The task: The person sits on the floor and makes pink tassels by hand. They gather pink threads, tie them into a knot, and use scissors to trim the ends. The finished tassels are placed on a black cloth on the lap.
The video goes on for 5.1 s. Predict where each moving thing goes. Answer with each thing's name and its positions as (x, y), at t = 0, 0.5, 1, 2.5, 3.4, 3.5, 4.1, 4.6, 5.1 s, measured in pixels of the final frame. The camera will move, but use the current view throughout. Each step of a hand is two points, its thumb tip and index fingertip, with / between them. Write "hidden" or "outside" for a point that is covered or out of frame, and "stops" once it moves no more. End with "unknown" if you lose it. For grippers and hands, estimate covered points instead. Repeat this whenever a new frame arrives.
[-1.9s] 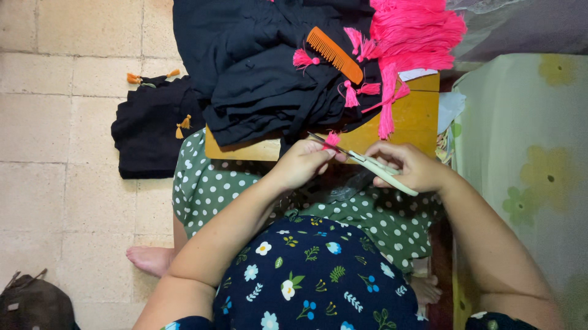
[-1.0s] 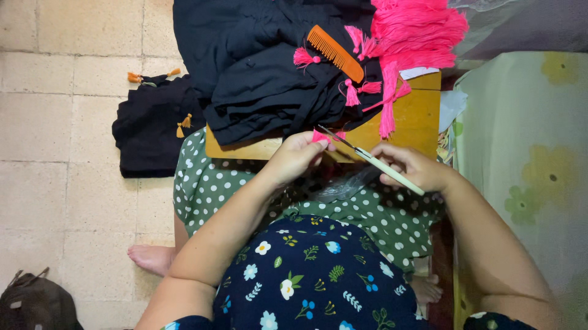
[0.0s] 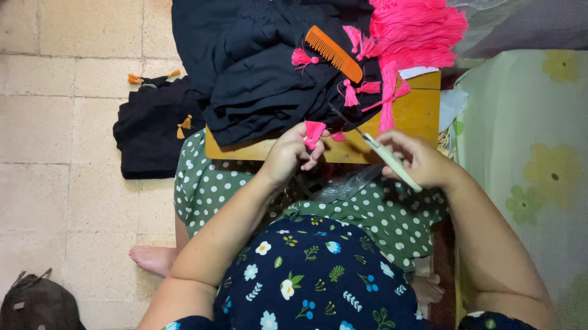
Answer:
white-handled scissors: (377, 147) (370, 65) (392, 85) stops
pink tassel pair on black cord: (313, 133) (308, 120) (298, 107) (312, 8) (331, 9) stops
black fabric strap: hidden hidden hidden (289, 157) (289, 157) (289, 157) (303, 122) (320, 128) (336, 120)
left hand: (309, 155)/(325, 134) (308, 142)/(321, 126) (301, 130)/(313, 111) (307, 123)/(324, 95) (309, 112)/(314, 86) (309, 110)/(314, 85) (308, 107)/(317, 81) (317, 140)/(321, 124) (325, 130)/(332, 122)
right hand: (380, 170)/(376, 143) (386, 86)/(390, 57) (332, 154)/(331, 145) (331, 32)/(346, 39) (314, 130)/(326, 137) (315, 128)/(322, 135) (306, 129)/(306, 125) (331, 132)/(322, 130) (346, 115)/(342, 108)

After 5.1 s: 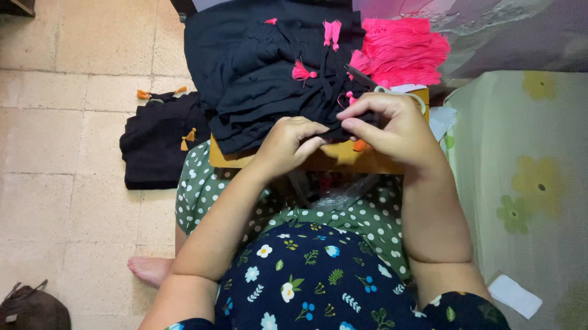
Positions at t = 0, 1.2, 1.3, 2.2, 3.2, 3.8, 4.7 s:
white-handled scissors: (382, 90) (382, 90) (382, 90) (382, 90) (384, 98) (346, 133) (328, 137)
black fabric strap: (334, 128) (316, 108) (313, 109) (328, 93) (310, 105) (296, 102) (300, 109)
left hand: (324, 140)/(330, 132) (316, 107)/(317, 110) (315, 108)/(318, 110) (328, 103)/(331, 98) (312, 113)/(317, 114) (298, 108)/(301, 107) (300, 115)/(300, 117)
right hand: (343, 125)/(339, 118) (327, 126)/(331, 74) (320, 126)/(329, 87) (333, 91)/(334, 67) (396, 123)/(397, 93) (348, 165)/(347, 125) (330, 161)/(329, 132)

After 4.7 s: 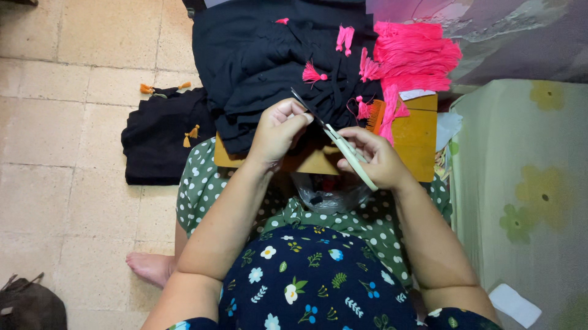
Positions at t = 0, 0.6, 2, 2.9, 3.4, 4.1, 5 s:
white-handled scissors: (336, 140) (335, 141) (385, 86) stops
black fabric strap: (310, 112) (312, 116) (284, 85) (287, 88) (290, 90) (310, 95) (313, 95)
left hand: (309, 117)/(309, 119) (311, 121)/(313, 123) (287, 86)/(290, 88) (291, 89)/(294, 90) (293, 92)/(295, 92) (313, 96)/(310, 95) (319, 106)/(313, 96)
right hand: (336, 165)/(337, 135) (335, 164)/(335, 137) (396, 108)/(399, 74) (309, 95)/(309, 90) (312, 80)/(310, 76) (342, 181)/(339, 181) (387, 131)/(397, 128)

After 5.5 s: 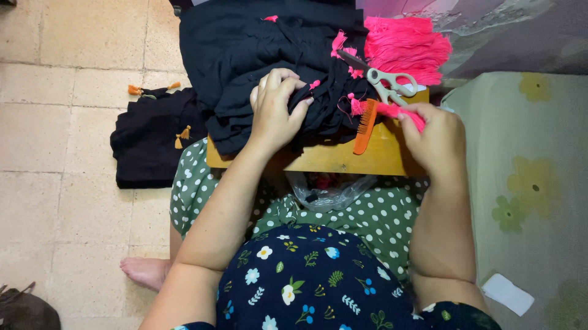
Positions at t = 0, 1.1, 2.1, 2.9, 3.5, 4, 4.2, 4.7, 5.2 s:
thick pink thread bundle: (401, 113) (309, 115) (318, 113) (311, 116) (306, 118) (306, 122) (306, 123) (301, 121) (284, 113)
left hand: (310, 103)/(304, 91) (320, 108)/(328, 105) (317, 109)/(321, 111) (317, 113)/(323, 106) (313, 114)/(317, 97) (309, 109)/(312, 91) (311, 111)/(315, 92) (308, 110)/(313, 98) (299, 104)/(313, 99)
right hand: (405, 119)/(403, 113) (341, 86)/(338, 83) (322, 105)/(322, 107) (323, 107)/(322, 112) (324, 107)/(321, 109) (325, 110)/(321, 111) (325, 109)/(322, 112) (326, 111)/(326, 116) (338, 107)/(339, 107)

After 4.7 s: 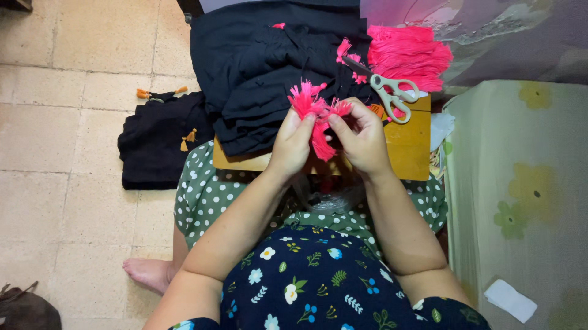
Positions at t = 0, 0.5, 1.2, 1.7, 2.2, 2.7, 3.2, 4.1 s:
thick pink thread bundle: (311, 117) (297, 111) (290, 116) (309, 118) (314, 114) (311, 116) (313, 114) (287, 107)
thin pink thread bundle: (339, 109) (346, 111) (344, 77) (332, 71) stops
thin pink thread bundle: hidden hidden hidden hidden hidden hidden (328, 109) (355, 106)
left hand: (312, 114)/(317, 102) (304, 107)/(318, 103) (295, 104)/(298, 112) (314, 116)/(316, 107) (321, 125)/(326, 113) (313, 114)/(319, 101) (314, 117)/(323, 111) (284, 102)/(289, 88)
right hand: (331, 114)/(331, 120) (342, 111)/(343, 111) (337, 73)/(344, 70) (323, 112)/(320, 116) (318, 116)/(319, 116) (337, 103)/(332, 103) (326, 116)/(327, 126) (353, 102)/(354, 107)

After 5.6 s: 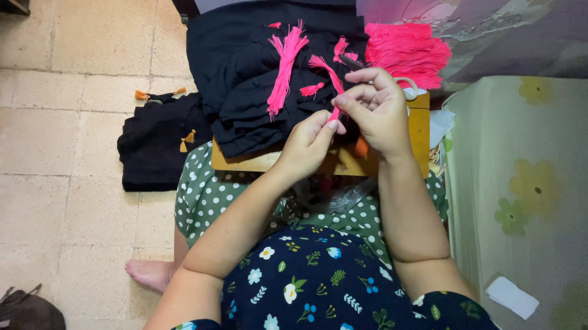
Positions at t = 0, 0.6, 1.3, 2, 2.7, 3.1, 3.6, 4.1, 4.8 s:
thin pink thread bundle: (335, 114) (325, 110) (324, 112) (310, 106) (303, 105) (306, 112) (297, 110) stops
single pink thread: hidden hidden hidden (329, 115) (328, 116) (329, 114) (341, 110) (317, 103) (326, 110)
left hand: (334, 122)/(341, 131) (325, 120)/(337, 127) (324, 119)/(336, 126) (311, 112)/(324, 118) (310, 106)/(314, 110) (313, 116)/(312, 121) (307, 114)/(306, 120) (312, 113)/(310, 116) (309, 111)/(310, 114)
right hand: (338, 96)/(349, 77) (330, 112)/(330, 114) (331, 112)/(333, 116) (334, 111)/(334, 116) (336, 111)/(334, 115) (344, 100)/(342, 103) (337, 84)/(336, 87) (322, 103)/(316, 99) (331, 116)/(329, 98)

